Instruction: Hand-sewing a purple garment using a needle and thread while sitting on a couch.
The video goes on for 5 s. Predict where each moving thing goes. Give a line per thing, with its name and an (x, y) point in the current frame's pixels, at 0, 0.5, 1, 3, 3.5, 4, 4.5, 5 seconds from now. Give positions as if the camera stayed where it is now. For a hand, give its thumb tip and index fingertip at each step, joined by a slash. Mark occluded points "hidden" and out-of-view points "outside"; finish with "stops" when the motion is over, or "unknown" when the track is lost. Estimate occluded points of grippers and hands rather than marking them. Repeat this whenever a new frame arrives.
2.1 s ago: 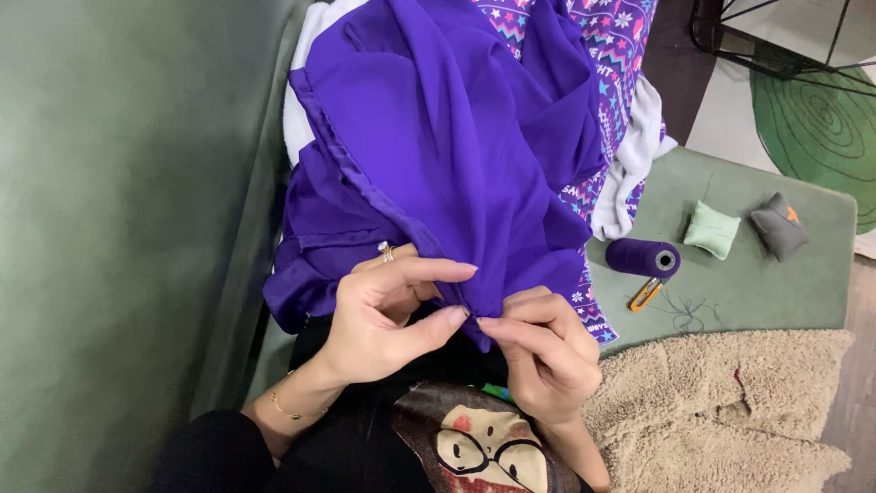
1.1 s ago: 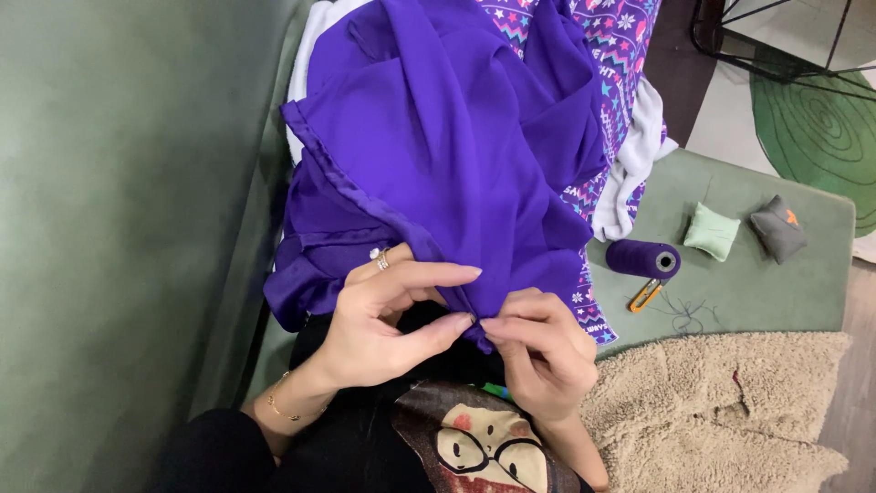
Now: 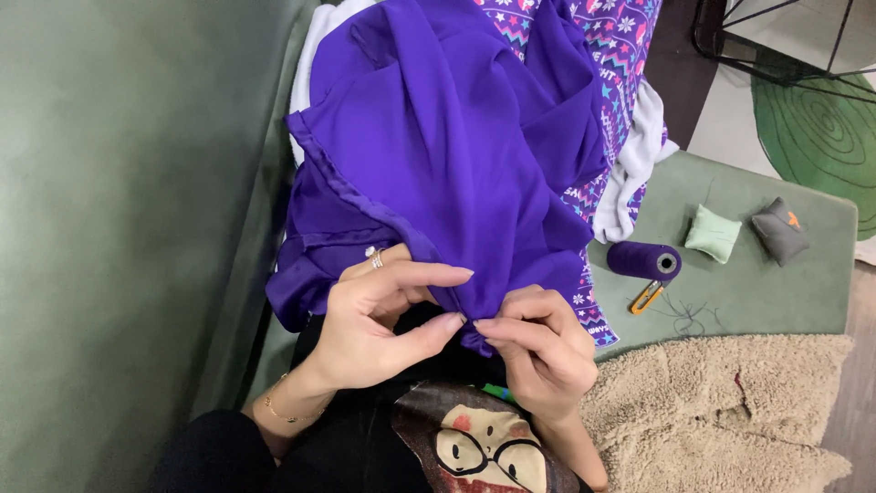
plain purple garment: (438, 178) (440, 179) (442, 178) (475, 184) (533, 197) (486, 186) (475, 180) (474, 169)
sewing needle with thread: (469, 320) (473, 321) (495, 293) hidden hidden hidden hidden hidden
left hand: (464, 316)/(464, 273) (467, 320)/(468, 268) (484, 301)/(491, 263) (502, 278)/(516, 276) (487, 49)/(513, 51) (423, 28)/(401, 49) (526, 270)/(539, 240) (499, 265)/(495, 223)
right hand: (489, 322)/(483, 321) (499, 313)/(485, 323) (497, 283)/(510, 285) (525, 396)/(517, 392) (661, 368)/(655, 370) (571, 319)/(574, 327) (585, 348)/(585, 357) (545, 297)/(545, 295)

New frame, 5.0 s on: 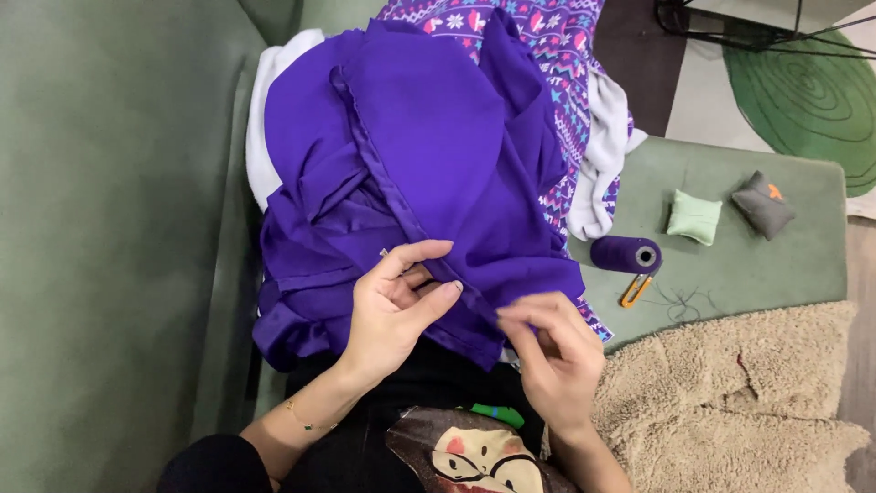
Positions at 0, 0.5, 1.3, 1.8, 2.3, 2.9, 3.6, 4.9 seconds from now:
plain purple garment: (418, 199) (411, 192) (409, 193) (401, 196) (400, 199) (400, 197) (395, 199) (392, 198)
sewing needle with thread: hidden (464, 290) (459, 299) (453, 309) (456, 314) (446, 311) (444, 327) (437, 327)
left hand: (456, 290)/(448, 247) (452, 295)/(447, 252) (453, 305)/(450, 273) (449, 312)/(447, 270) (450, 317)/(447, 265) (439, 308)/(435, 277) (437, 326)/(437, 288) (430, 324)/(428, 287)
right hand: (504, 317)/(503, 315) (482, 302)/(475, 292) (473, 309)/(469, 300) (468, 322)/(458, 311) (463, 320)/(465, 315) (464, 325)/(458, 315) (460, 333)/(456, 328) (452, 335)/(450, 330)

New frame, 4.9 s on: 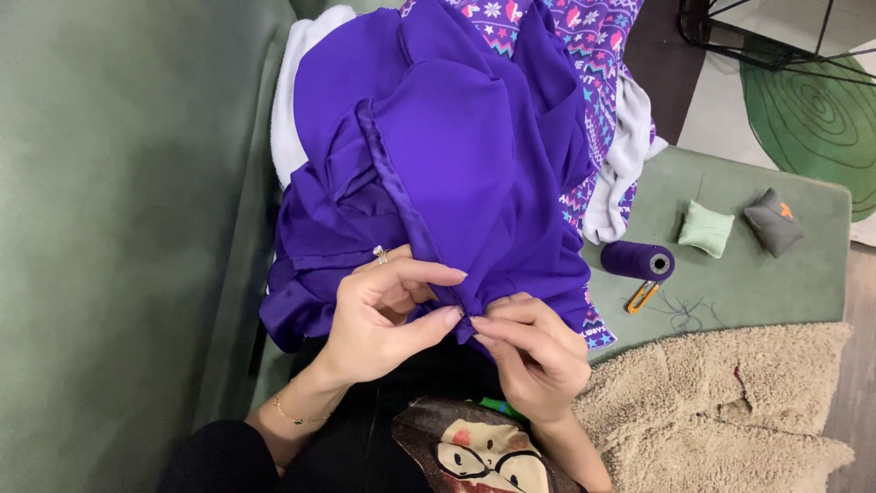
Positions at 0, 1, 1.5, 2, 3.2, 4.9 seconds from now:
plain purple garment: (431, 183) (431, 182) (430, 181) (432, 183) (428, 195) (433, 218)
sewing needle with thread: (467, 316) (474, 322) (465, 310) (467, 321) (493, 283) hidden
left hand: (459, 313)/(460, 276) (463, 323)/(461, 277) (452, 305)/(449, 269) (457, 319)/(457, 275) (466, 307)/(486, 277) (459, 319)/(451, 319)
right hand: (480, 326)/(480, 321) (481, 328)/(489, 325) (485, 321)/(478, 315) (485, 327)/(479, 323) (499, 287)/(505, 284) outside

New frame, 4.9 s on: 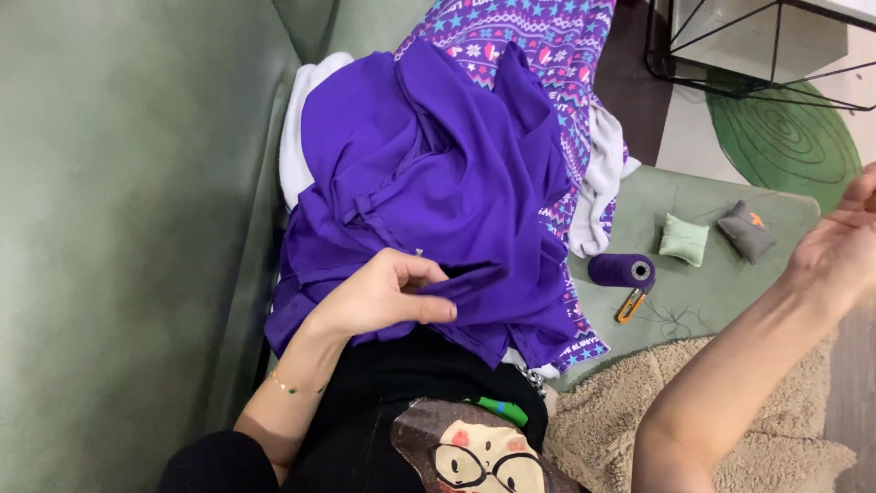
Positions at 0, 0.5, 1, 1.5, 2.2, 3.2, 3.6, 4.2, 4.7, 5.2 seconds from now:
plain purple garment: (427, 216) (434, 212) (450, 198) (473, 202) (435, 201) (424, 184) stops
sewing needle with thread: hidden hidden hidden hidden hidden (455, 278) (453, 281) (453, 293) (455, 299) (445, 288)
left hand: (454, 308)/(447, 308) (438, 260)/(463, 259) (463, 212)/(470, 184) (400, 8)/(421, 23) (476, 264)/(489, 238) (446, 285)/(443, 251) (446, 288)/(442, 260) (446, 294)/(445, 257) (449, 301)/(448, 259) (438, 287)/(436, 256)
right hand: (874, 187)/outside (800, 250)/(753, 270) (554, 336)/(547, 343) (575, 329)/(568, 333) (547, 348)/(550, 353) (471, 291)/(464, 279) (463, 296)/(462, 283) (454, 304)/(461, 295) (453, 305)/(463, 300) (460, 302)/(455, 293)

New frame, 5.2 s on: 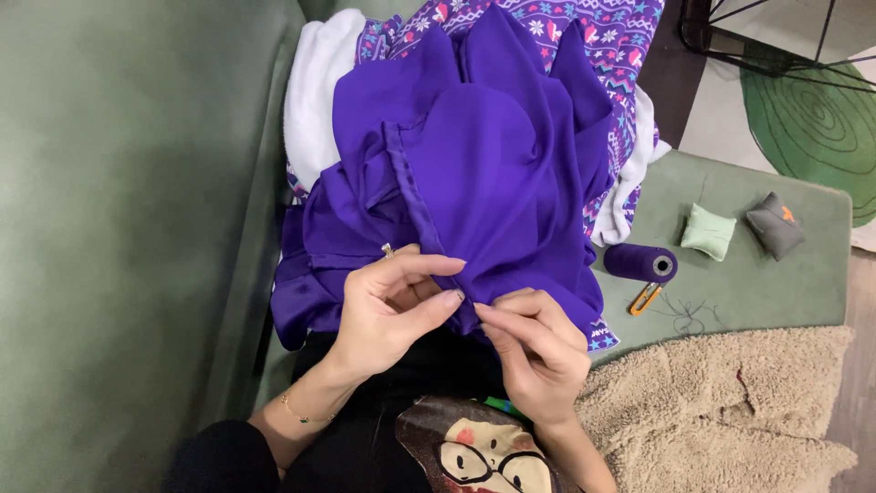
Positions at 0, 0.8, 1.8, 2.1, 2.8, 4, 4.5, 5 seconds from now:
sewing needle with thread: (469, 303) (467, 314) (460, 309) (461, 313) (461, 323) (455, 317) (458, 325) (453, 310)
left hand: (461, 299)/(460, 265) (459, 311)/(458, 275) (449, 302)/(445, 268) (452, 309)/(451, 269) (453, 320)/(452, 275) (446, 317)/(445, 278) (452, 322)/(452, 277) (440, 304)/(439, 274)
right hand: (486, 318)/(480, 309) (479, 327)/(477, 319) (475, 323)/(473, 314) (487, 318)/(475, 317) (471, 325)/(475, 325) (473, 326)/(469, 321) (473, 323)/(473, 327) (478, 320)/(467, 316)

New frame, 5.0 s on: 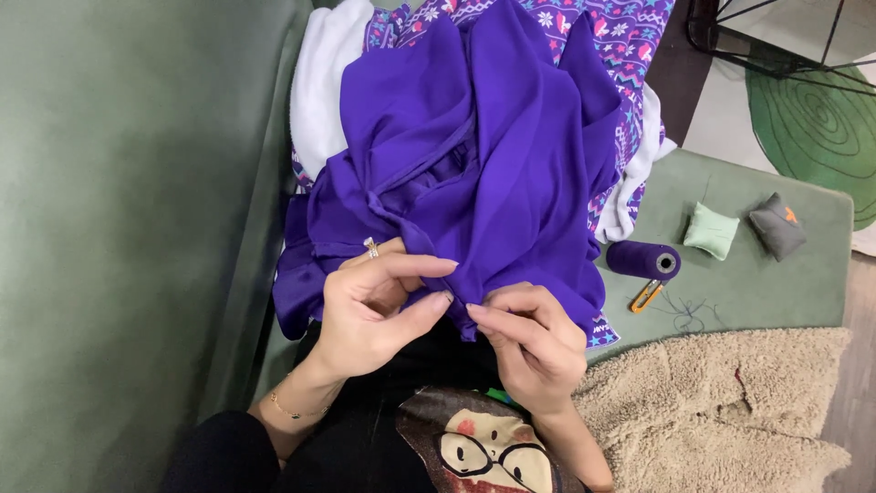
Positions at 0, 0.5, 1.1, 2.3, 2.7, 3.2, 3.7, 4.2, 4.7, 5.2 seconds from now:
plain purple garment: (456, 178) (456, 179) (455, 181) (457, 188) (454, 198) (455, 201) (459, 201) (458, 202) (472, 202) (491, 210)
sewing needle with thread: (461, 303) (460, 311) (461, 317) (486, 272) hidden hidden hidden hidden hidden hidden
left hand: (449, 297)/(449, 266) (452, 307)/(453, 270) (456, 317)/(453, 273) (468, 292)/(490, 260) (470, 320)/(464, 320) (453, 319)/(445, 319) (455, 324)/(450, 318) (473, 285)/(489, 265) (537, 248)/(541, 231) (464, 84)/(475, 103)
right hand: (486, 314)/(476, 309) (488, 316)/(471, 314) (482, 317)/(473, 319) (486, 282)/(489, 275) (631, 221)/(632, 224) outside outside outside/(856, 272) (611, 355)/(608, 360) (580, 319)/(575, 322)

